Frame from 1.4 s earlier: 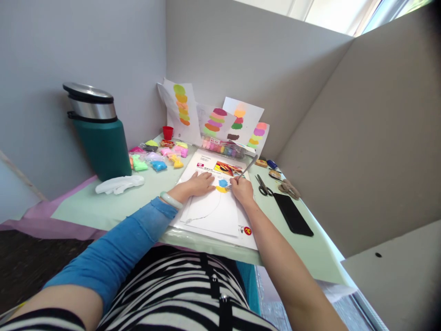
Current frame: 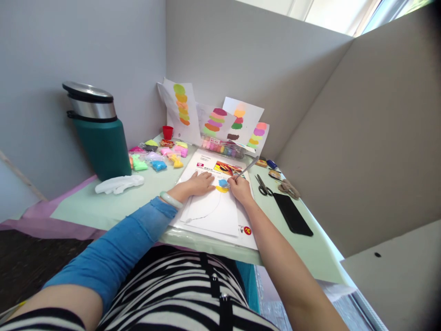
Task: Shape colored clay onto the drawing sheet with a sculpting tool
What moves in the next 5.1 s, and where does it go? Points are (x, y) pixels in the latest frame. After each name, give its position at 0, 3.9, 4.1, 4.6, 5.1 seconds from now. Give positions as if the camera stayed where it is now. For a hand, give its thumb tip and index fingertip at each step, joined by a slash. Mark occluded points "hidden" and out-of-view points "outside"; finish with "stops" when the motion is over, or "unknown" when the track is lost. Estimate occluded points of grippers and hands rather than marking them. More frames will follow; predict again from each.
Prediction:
left hand: (215, 187)/(215, 181) (196, 249)/(198, 238) (193, 249)/(194, 238) (195, 249)/(194, 238) (185, 255)/(185, 254)

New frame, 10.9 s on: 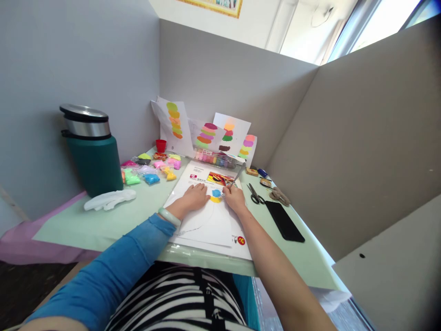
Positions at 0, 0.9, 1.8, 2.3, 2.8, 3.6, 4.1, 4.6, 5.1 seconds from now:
right hand: (225, 188)/(223, 191) (222, 187)/(222, 190) (221, 187)/(220, 189) (222, 187)/(222, 189) (222, 188)/(221, 190) (226, 184)/(223, 189) (224, 185)/(223, 192) (228, 182)/(224, 185) (223, 183)/(216, 184)

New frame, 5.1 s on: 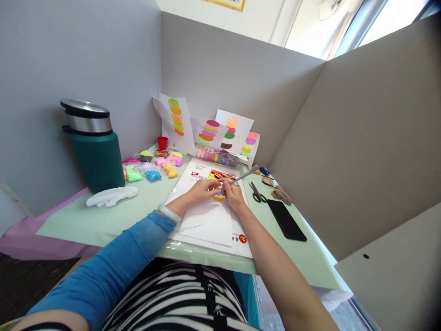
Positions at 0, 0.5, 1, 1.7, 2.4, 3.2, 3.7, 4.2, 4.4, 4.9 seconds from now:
metal sculpting tool: (239, 178) (224, 185) (209, 166) (204, 169) (201, 171) (205, 174) stops
left hand: (219, 191)/(221, 188) (215, 190)/(215, 191) (209, 179)/(211, 184) (208, 177)/(209, 181) (215, 180)/(213, 183) (212, 186)/(212, 187) stops
right hand: (225, 181)/(218, 182) (229, 177)/(225, 182) (232, 179)/(228, 183) (228, 189)/(226, 191) stops

